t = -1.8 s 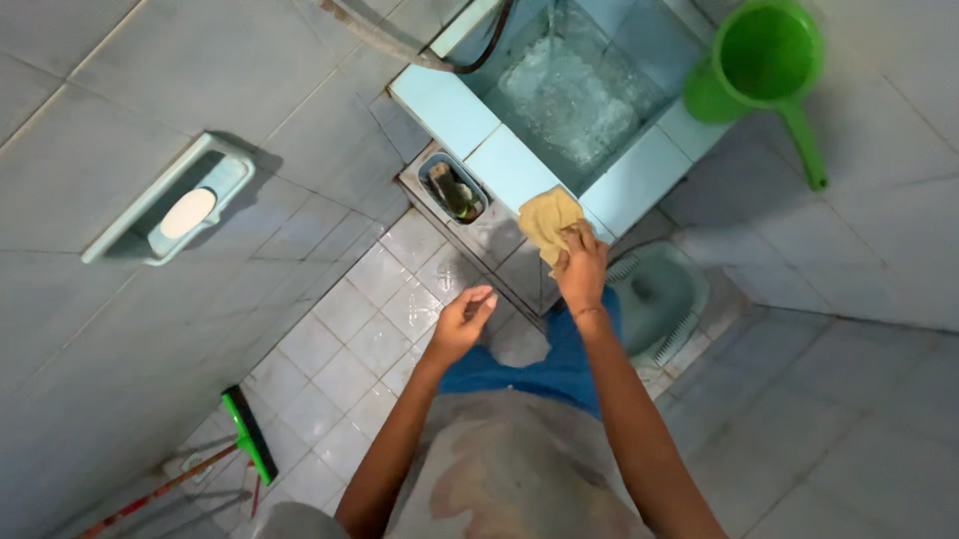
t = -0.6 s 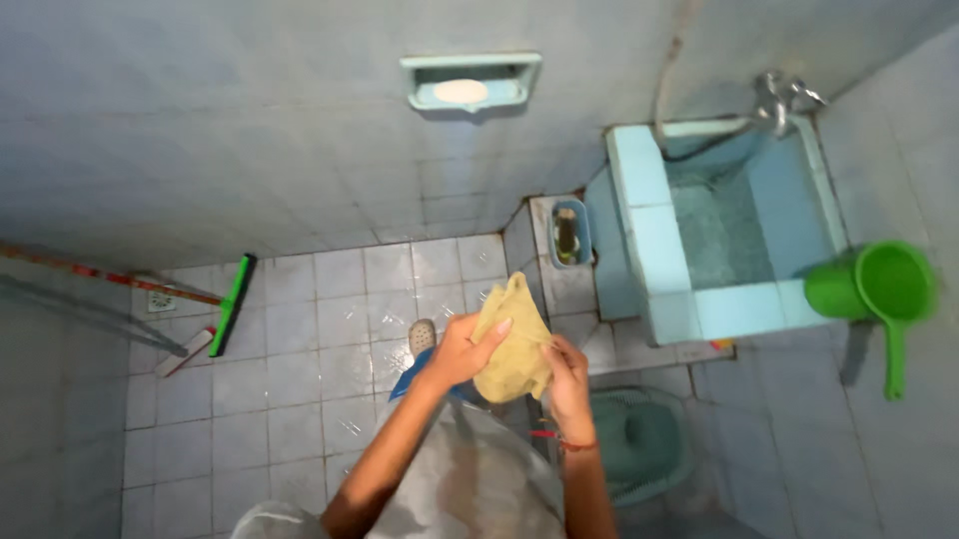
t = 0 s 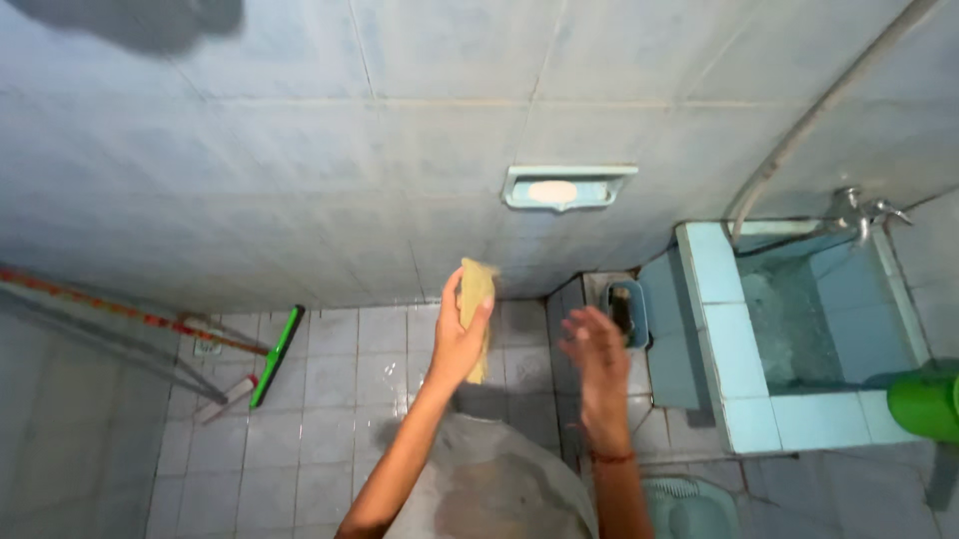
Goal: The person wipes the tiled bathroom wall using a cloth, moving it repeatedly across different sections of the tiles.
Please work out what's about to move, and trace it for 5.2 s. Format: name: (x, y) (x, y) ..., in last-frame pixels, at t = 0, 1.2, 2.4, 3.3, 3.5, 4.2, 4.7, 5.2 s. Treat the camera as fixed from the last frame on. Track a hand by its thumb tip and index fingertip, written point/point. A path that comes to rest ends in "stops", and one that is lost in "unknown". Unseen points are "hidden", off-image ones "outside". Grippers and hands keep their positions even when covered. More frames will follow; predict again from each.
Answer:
yellow cleaning cloth: (477, 307) outside outside outside outside (663, 19) outside outside
left hand: (486, 303)/(468, 273) outside outside outside outside outside outside outside
right hand: (584, 334)/(584, 309) (663, 29)/outside (605, 21)/outside outside (603, 28)/outside (622, 45)/(659, 6) (517, 22)/outside outside

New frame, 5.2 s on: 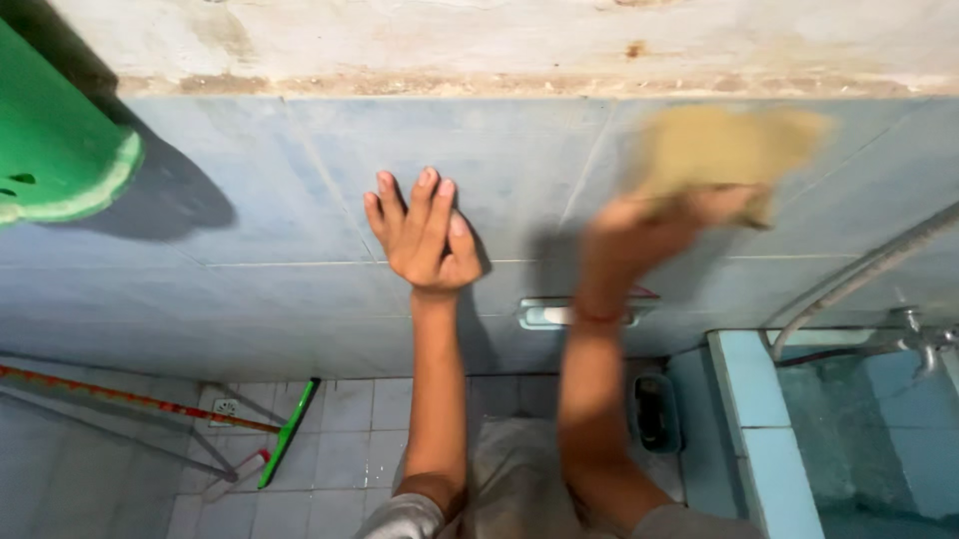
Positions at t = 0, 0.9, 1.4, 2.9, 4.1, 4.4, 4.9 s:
yellow cleaning cloth: (724, 157) (484, 246) (431, 227) (672, 198) (560, 211) (349, 214) (418, 177)
left hand: (449, 216)/(446, 180) (354, 223)/(355, 194) (334, 222)/(306, 222) (357, 224)/(330, 178) (332, 245)/(293, 197) (233, 271)/(202, 207) (268, 260)/(233, 200)
right hand: (694, 177)/(713, 180) (458, 239)/(484, 202) (395, 252)/(404, 220) (619, 198)/(658, 187) (518, 207)/(566, 203) (324, 238)/(333, 218) (389, 188)/(410, 193)

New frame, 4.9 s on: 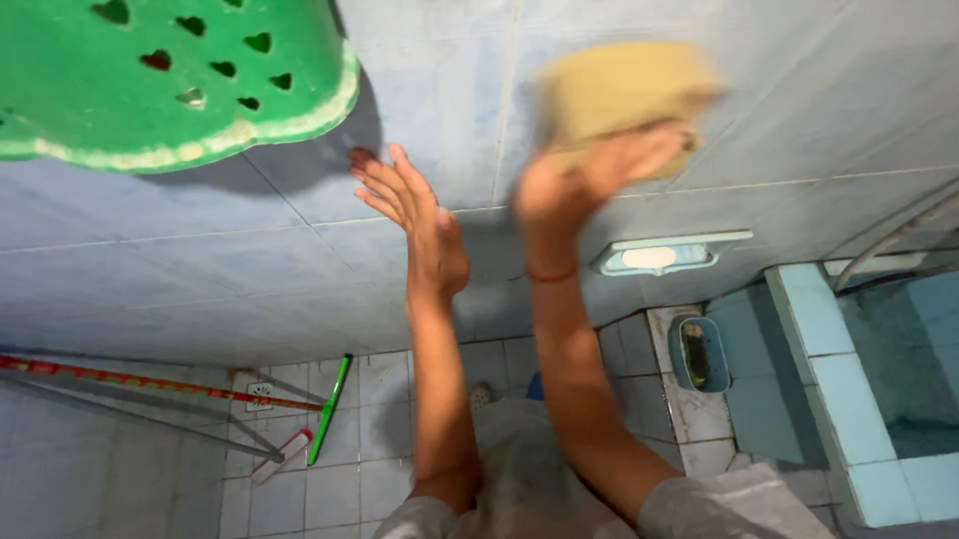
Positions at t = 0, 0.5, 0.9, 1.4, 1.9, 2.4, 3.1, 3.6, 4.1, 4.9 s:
yellow cleaning cloth: (626, 102) (815, 166) (733, 176) (800, 145) outside outside outside (943, 205) (903, 222) (951, 195)
left hand: (447, 211)/(388, 150) (511, 178)/(426, 142) (608, 169)/(589, 125) (729, 179)/(725, 126) (884, 169)/(878, 117) (922, 156)/(917, 99) outside (934, 152)/(947, 101) (885, 162)/(903, 118) (894, 172)/(907, 129)
right hand: (573, 121)/(630, 118) (763, 164)/(828, 166) (691, 194)/(725, 172) (774, 171)/(826, 136) outside outside outside (913, 205)/(928, 192) (863, 225)/(889, 207) (905, 203)/(908, 193)

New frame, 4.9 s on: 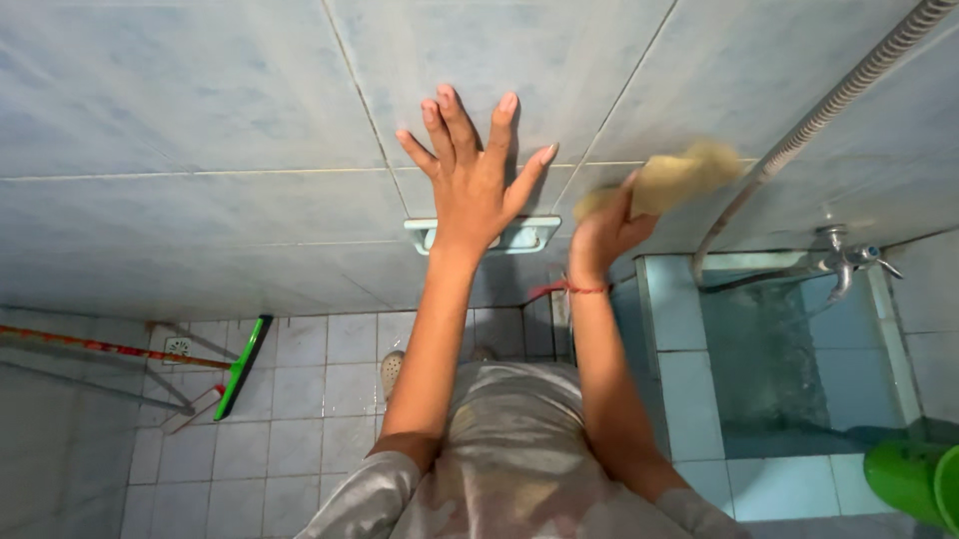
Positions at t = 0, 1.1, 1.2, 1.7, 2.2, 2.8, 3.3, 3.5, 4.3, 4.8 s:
yellow cleaning cloth: (674, 180) (667, 190) (639, 170) (682, 203) (657, 182) (592, 169) (539, 158) (619, 125) (630, 58) (387, 125)
left hand: (546, 146)/(504, 93) (547, 153)/(491, 102) (546, 155)/(489, 102) (548, 162)/(494, 114) (494, 150)/(420, 105) (466, 137)/(355, 98) (454, 135)/(340, 97) (446, 131)/(333, 94) (345, 170)/(268, 119) (88, 165)/(6, 120)
right hand: (625, 186)/(644, 175) (624, 206)/(649, 175) (617, 199)/(642, 169) (641, 199)/(673, 185) (649, 185)/(691, 167) (541, 185)/(568, 155) (491, 164)/(507, 142) (595, 144)/(684, 106) (572, 76)/(680, 39) (382, 117)/(405, 102)

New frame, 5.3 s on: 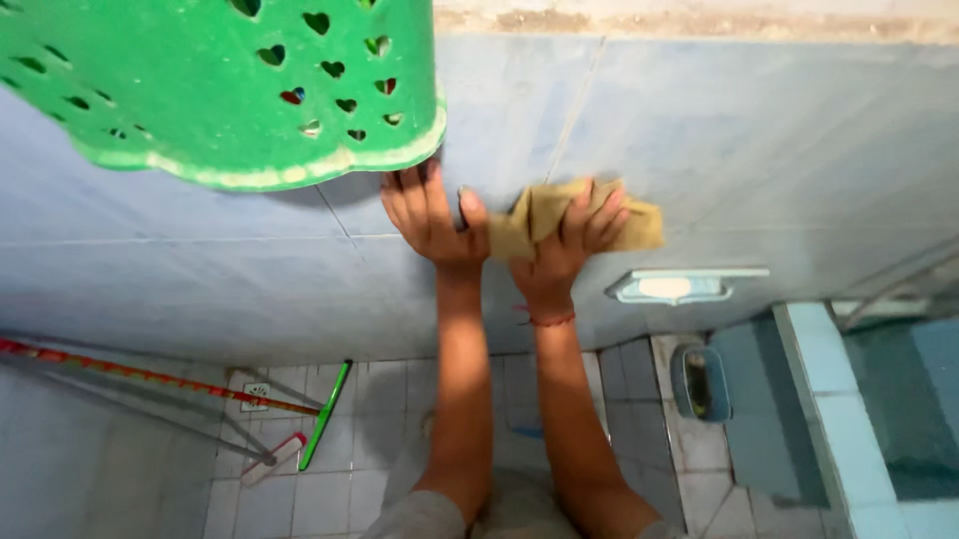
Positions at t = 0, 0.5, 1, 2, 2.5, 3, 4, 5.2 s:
yellow cleaning cloth: (574, 220) (719, 154) (762, 215) (490, 211) (607, 134) (717, 185) (495, 255) (654, 241)
left hand: (467, 194)/(431, 163) (463, 202)/(438, 174) (427, 168)/(412, 151) (388, 257)/(366, 149) (392, 265)/(377, 162) (391, 255)/(372, 160) (404, 229)/(359, 180) (640, 270)/(624, 214)
right hand: (511, 232)/(571, 189) (672, 164)/(752, 167) (725, 210)/(761, 201) (463, 223)/(471, 218) (549, 176)/(583, 145) (675, 188)/(710, 180) (465, 263)/(475, 260) (674, 254)/(706, 235)

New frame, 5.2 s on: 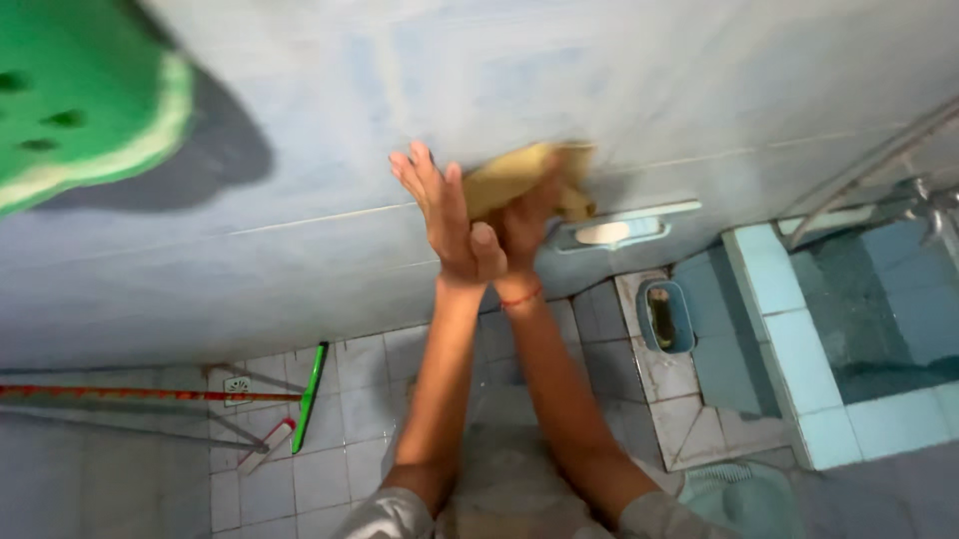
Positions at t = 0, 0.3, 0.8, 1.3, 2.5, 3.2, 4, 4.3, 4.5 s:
yellow cleaning cloth: (527, 180) (719, 159) (659, 146) (727, 125) (830, 119) (788, 108) (831, 139) (834, 148) (860, 101)
left hand: (483, 222)/(450, 162) (588, 164)/(574, 108) (641, 138)/(618, 82) (650, 134)/(656, 89) (680, 135)/(680, 98) (760, 115)/(757, 68) (765, 103)/(763, 51) (804, 109)/(784, 57) (827, 123)/(837, 68)
right hand: (550, 190)/(578, 163) (682, 177)/(727, 159) (640, 166)/(665, 131) (702, 156)/(737, 126) (803, 143)/(832, 119) (735, 123)/(776, 101) (790, 150)/(829, 128) (828, 148)/(837, 134) (816, 127)/(831, 105)

